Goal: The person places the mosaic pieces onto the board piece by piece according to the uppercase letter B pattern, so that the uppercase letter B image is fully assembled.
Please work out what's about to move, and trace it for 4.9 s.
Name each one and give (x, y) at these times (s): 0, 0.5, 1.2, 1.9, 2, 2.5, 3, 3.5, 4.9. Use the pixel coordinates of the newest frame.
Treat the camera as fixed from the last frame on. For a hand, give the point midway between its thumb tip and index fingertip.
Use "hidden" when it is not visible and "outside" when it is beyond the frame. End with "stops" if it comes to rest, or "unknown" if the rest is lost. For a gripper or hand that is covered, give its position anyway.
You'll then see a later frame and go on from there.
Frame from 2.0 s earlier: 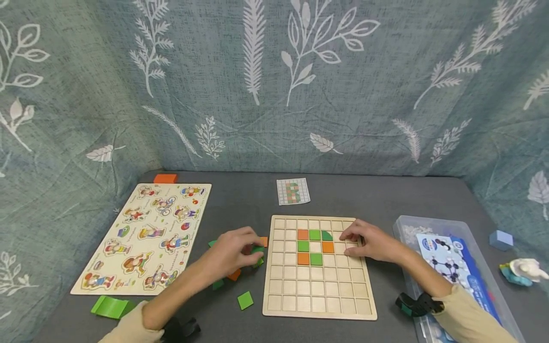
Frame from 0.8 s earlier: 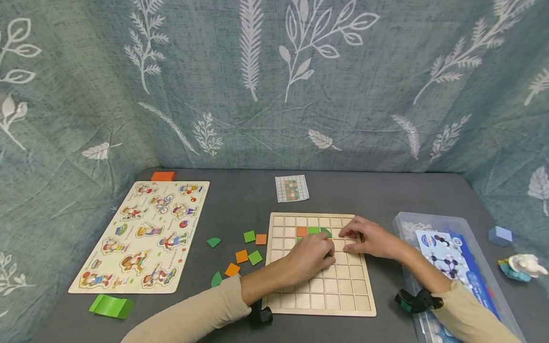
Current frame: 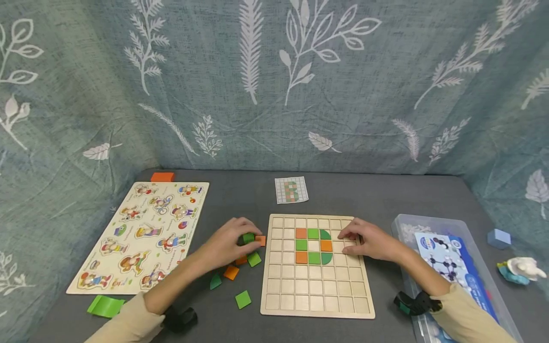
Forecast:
dark green quarter-circle tile: hidden hidden (213, 243) (289, 263) (310, 270) (329, 274) stops
left hand: (251, 239) (213, 235) (212, 243) (283, 264) (303, 272) (319, 277) (317, 278) (304, 277) (244, 235)

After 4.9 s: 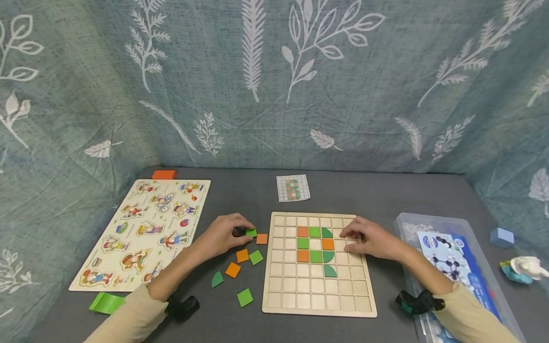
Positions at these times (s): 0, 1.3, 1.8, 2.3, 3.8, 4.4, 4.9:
light green square tile: (250, 233) (331, 282) stops
light green square tile: (256, 257) (256, 257) (256, 257) (256, 257) (256, 257) (256, 258) (268, 259)
left hand: (245, 234) (318, 282) (319, 286) (320, 289) (241, 244) (250, 261) (262, 258)

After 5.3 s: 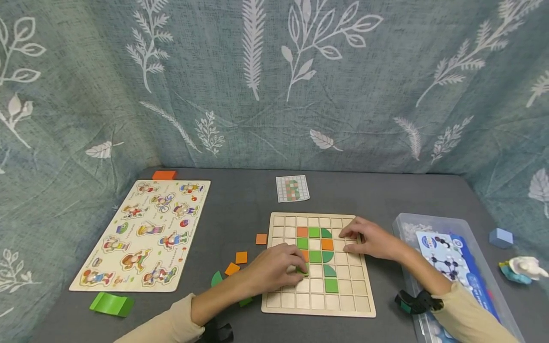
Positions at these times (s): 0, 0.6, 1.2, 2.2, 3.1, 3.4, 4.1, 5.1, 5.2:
salmon orange square tile: (262, 238) (262, 238) (262, 238) (261, 239) (277, 243) (310, 266) (316, 271) stops
left hand: (292, 272) (294, 272) (293, 274) (252, 240) (270, 242) (301, 263) (308, 272) (225, 262) (226, 265)

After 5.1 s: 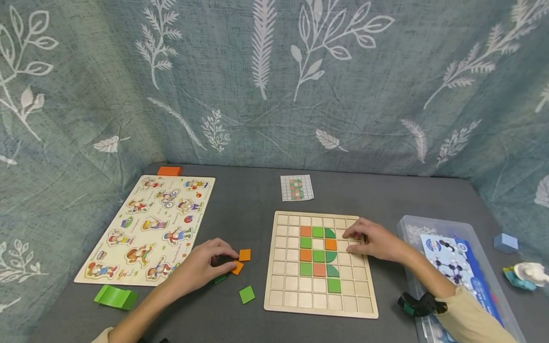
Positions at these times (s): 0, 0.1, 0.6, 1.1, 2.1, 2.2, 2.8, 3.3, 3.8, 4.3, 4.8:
orange square tile: (238, 268) (238, 268) (235, 269) (277, 280) (309, 285) stops
dark green quarter-circle tile: (220, 279) (220, 279) (220, 279) (220, 279) (220, 279) (220, 279) (220, 279) (220, 279) (222, 277) (275, 278) (328, 288)
left hand: (229, 259) (229, 262) (230, 269) (269, 281) (296, 288) (295, 289) (229, 256) (218, 277) (219, 279) (273, 282) (321, 295)

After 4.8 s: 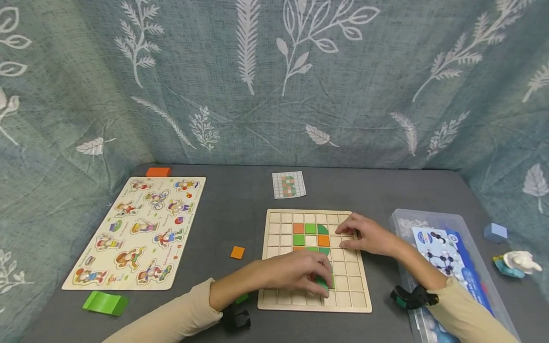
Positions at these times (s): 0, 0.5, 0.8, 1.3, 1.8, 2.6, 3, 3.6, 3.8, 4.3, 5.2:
dark green quarter-circle tile: (322, 284) (329, 282) (329, 286) (329, 298) stops
orange square tile: (238, 252) (238, 252) (238, 252) (238, 252) (238, 252) (238, 252) (237, 252) (257, 263) (292, 290) (313, 298) (314, 298)
left hand: (315, 291) (320, 281) (317, 285) (321, 295) (314, 302) (230, 245) (231, 248) (250, 266) (282, 290) (303, 299) (259, 282)

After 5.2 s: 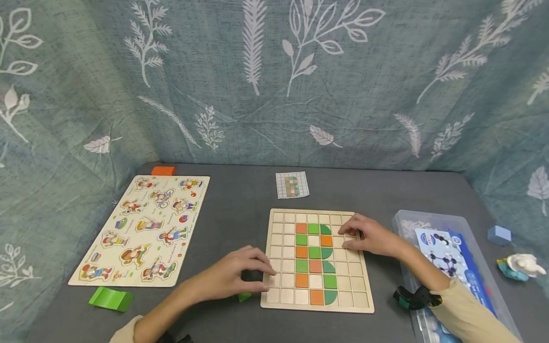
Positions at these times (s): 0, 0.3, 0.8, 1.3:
left hand: (262, 280) (231, 287) (237, 290) (236, 293)

